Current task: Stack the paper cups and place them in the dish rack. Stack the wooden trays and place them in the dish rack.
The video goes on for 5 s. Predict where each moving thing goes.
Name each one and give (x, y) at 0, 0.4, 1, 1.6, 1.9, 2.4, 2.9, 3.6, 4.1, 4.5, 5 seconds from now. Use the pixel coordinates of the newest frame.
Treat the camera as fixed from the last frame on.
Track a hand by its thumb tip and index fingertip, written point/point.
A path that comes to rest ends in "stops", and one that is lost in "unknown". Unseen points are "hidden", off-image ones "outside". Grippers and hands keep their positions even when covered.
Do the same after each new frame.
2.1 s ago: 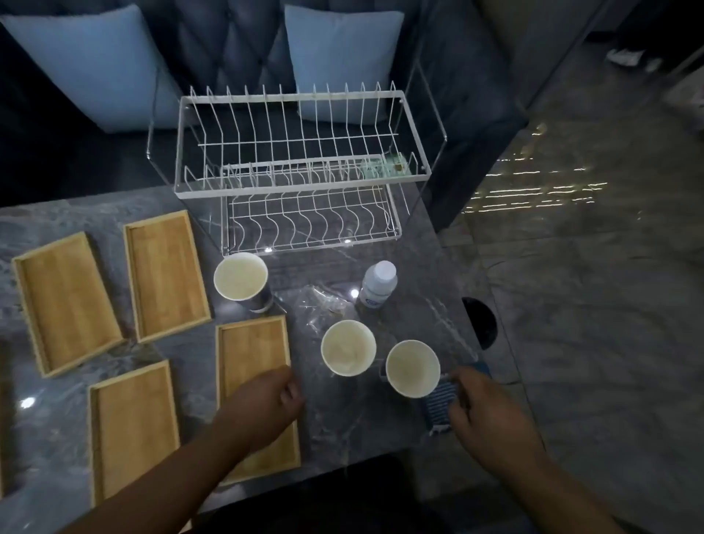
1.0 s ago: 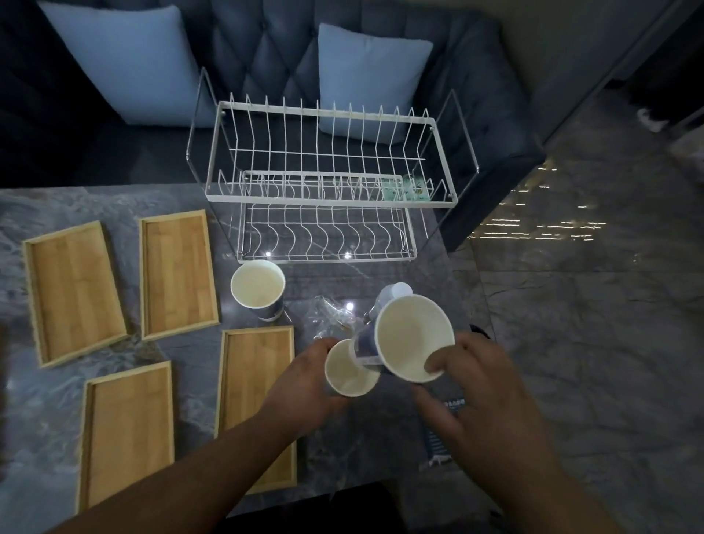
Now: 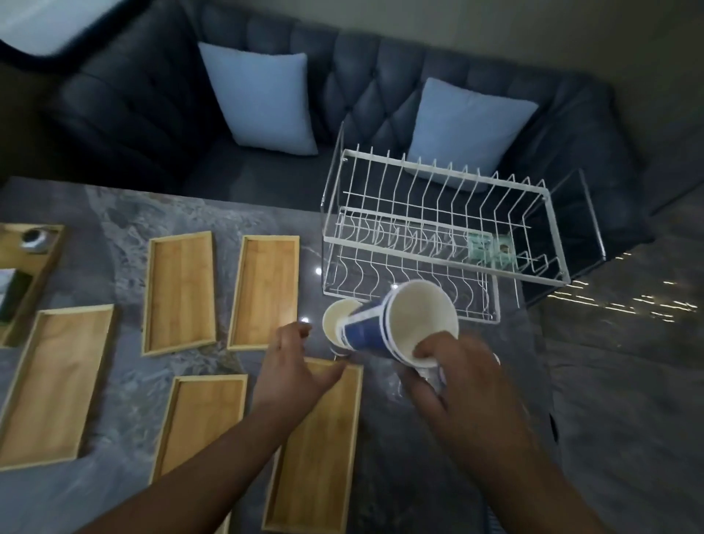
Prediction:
blue paper cup: (411, 323) (349, 302) (348, 318) (410, 170) (409, 108) (388, 149) (398, 147) stops
blue paper cup: (385, 327) (345, 315) (345, 326) (397, 190) (402, 134) (385, 171) (392, 162) stops
blue paper cup: (342, 326) (341, 333) (342, 334) (384, 211) (393, 164) (381, 194) (386, 190) stops
wooden tray: (316, 449) (316, 449) (316, 449) (316, 449) (316, 449) (316, 449) (316, 449) (314, 443) (337, 450) (365, 449) (365, 449)
left hand: (347, 366)/(312, 325) (352, 352)/(326, 301) (352, 351)/(340, 302) (406, 228)/(370, 148) (402, 160)/(376, 110) (377, 190)/(356, 153) (293, 379)/(282, 354) (284, 429)/(276, 441) (294, 428)/(279, 438) (306, 408)/(294, 412) (299, 426)/(289, 441)
right hand: (401, 370)/(416, 357) (349, 338)/(367, 324) (343, 350)/(357, 332) (394, 211)/(434, 165) (397, 139)/(427, 114) (378, 183)/(404, 149) (365, 386)/(372, 369) (344, 440)/(356, 447) (373, 419)/(370, 415) (384, 423)/(381, 411) (435, 434)/(441, 445)

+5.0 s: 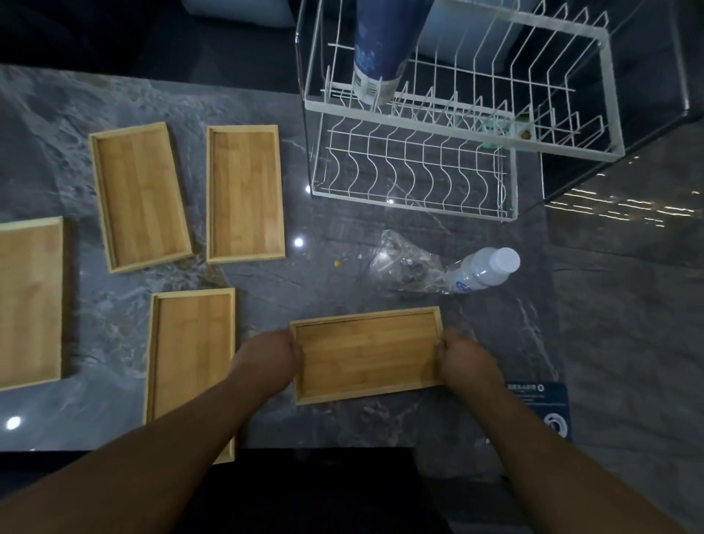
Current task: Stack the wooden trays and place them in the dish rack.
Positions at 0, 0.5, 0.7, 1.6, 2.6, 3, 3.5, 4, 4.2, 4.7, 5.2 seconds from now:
wooden tray: (367, 355) (250, 361) (198, 370) (181, 381) (246, 320) stops
wooden tray: (191, 369) (191, 369) (191, 369) hidden (227, 331) (224, 329) hidden hidden hidden hidden hidden
wooden tray: (28, 303) (28, 303) (28, 303) (28, 303) (28, 303) (28, 303) (28, 303) (28, 303) (21, 306) (39, 315) (8, 323)
left hand: (296, 337)/(288, 351) (176, 400)/(177, 424) (151, 444)/(165, 463) (152, 454)/(176, 468) (157, 298)/(148, 323) (157, 300)/(146, 318) (130, 298)/(120, 321) outside outside outside outside
right hand: (441, 338)/(446, 347) (321, 294)/(328, 295) (238, 279)/(241, 275) (180, 286)/(194, 280) (306, 320)/(315, 334) (303, 327)/(313, 333) (284, 302)/(305, 302) (38, 276)/(42, 222) outside (23, 232)/(39, 225) (31, 249)/(58, 257)

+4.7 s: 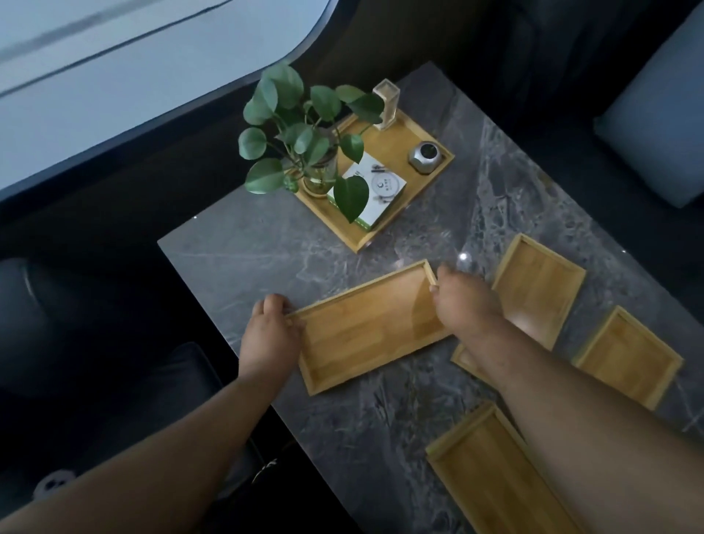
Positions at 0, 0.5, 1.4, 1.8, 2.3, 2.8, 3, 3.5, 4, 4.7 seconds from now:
wooden tray: (368, 327) (357, 324) outside (534, 527) (519, 506) (525, 506) (529, 484) stops
wooden tray: (528, 303) (528, 303) (528, 303) (528, 303) (528, 303) (528, 303) (528, 303) (501, 309) (471, 300) outside
left hand: (299, 318)/(290, 307) (285, 314)/(276, 335) (494, 448)/(471, 447) (491, 441)/(470, 438) (473, 413)/(456, 405) (482, 397)/(459, 406) (468, 359)/(446, 366) (426, 290)/(408, 297) (402, 274)/(393, 284) (488, 430)/(472, 437)
right hand: (434, 281)/(442, 280) (441, 312)/(444, 326) outside outside outside outside (644, 501)/(650, 482) (561, 325)/(573, 306) (559, 291)/(557, 289) outside

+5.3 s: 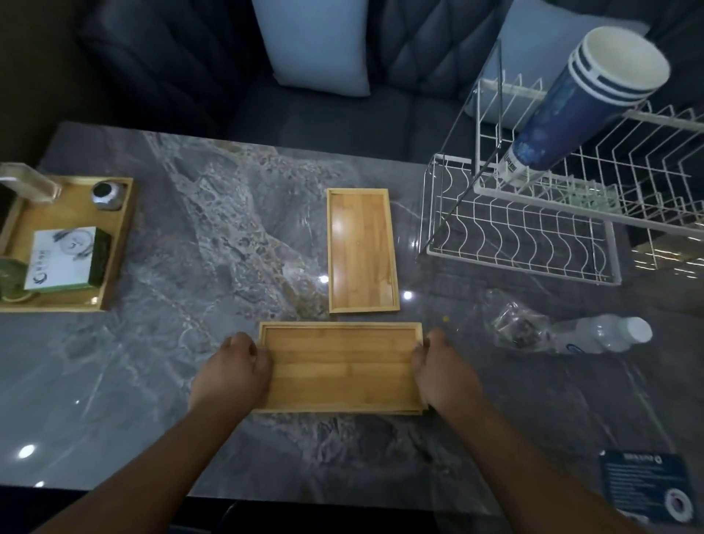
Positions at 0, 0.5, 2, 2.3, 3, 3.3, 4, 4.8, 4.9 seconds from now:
wooden tray: (341, 368) (334, 365) (315, 327) (315, 327) (315, 327) (315, 327) hidden hidden hidden
wooden tray: (362, 250) (362, 250) (290, 248) (288, 258) (331, 359) (335, 374) (335, 366) (321, 332) (309, 325)
left hand: (261, 346)/(251, 357) (255, 346)/(256, 355) (219, 247)/(206, 258) (217, 261)/(209, 275) (242, 354)/(223, 373) (249, 369)/(233, 389) (262, 357)/(251, 366) (273, 272)/(261, 277) (276, 257)/(259, 254)
right hand: (419, 341)/(424, 348) (405, 356)/(405, 370) (334, 210)/(343, 197) (343, 225)/(348, 230) (412, 339)/(421, 351) (414, 352)/(423, 362) (413, 345)/(417, 355) (366, 368)/(357, 370) (342, 376)/(334, 376)

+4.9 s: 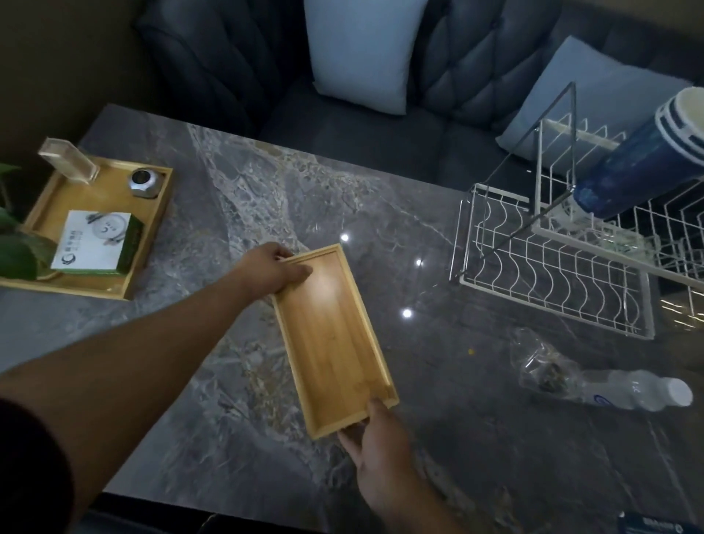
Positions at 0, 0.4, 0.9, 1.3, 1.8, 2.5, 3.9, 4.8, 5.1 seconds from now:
wooden tray: (333, 340) (314, 329) (315, 327) (318, 325) (330, 321) (403, 385) (539, 262) (527, 244) (528, 247)
left hand: (312, 267)/(294, 262) (302, 255)/(268, 236) (293, 365)/(289, 376) (302, 354)/(292, 368) (308, 367)/(307, 367) (380, 442)/(378, 437) (526, 308)/(518, 315) (518, 285)/(492, 293) (517, 289)/(502, 296)
right hand: (366, 400)/(357, 398) (341, 401)/(335, 426) (335, 359)/(347, 356) (336, 356)/(347, 350) (342, 358)/(344, 355) (416, 441)/(411, 427) (569, 299)/(547, 299) (544, 273)/(536, 286) (549, 275)/(540, 285)

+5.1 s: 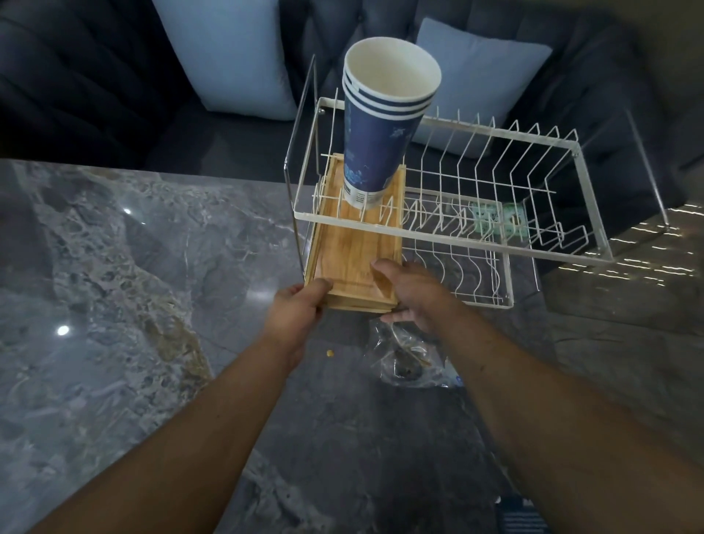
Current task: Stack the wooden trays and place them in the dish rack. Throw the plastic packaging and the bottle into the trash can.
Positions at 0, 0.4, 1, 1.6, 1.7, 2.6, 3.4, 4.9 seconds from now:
clear plastic packaging: (407, 357) (407, 357) (407, 357) (407, 357) (407, 357) (421, 379) (557, 385) (536, 417)
plastic bottle with white cap: (451, 374) (451, 374) (451, 374) (451, 374) (451, 374) (478, 383) (624, 419) (561, 422)
left hand: (329, 281)/(330, 290) (329, 281)/(325, 291) (343, 336)/(307, 320) (417, 438)/(389, 349) (427, 437)/(401, 349) (426, 402)/(421, 387) (579, 417)/(575, 401) (550, 416)/(546, 407)
right hand: (368, 260)/(382, 271) (378, 277)/(384, 280) (390, 326)/(411, 299) (454, 487)/(471, 410) (475, 480)/(493, 413) (472, 406)/(496, 373) (634, 430)/(672, 414) (566, 424)/(580, 419)

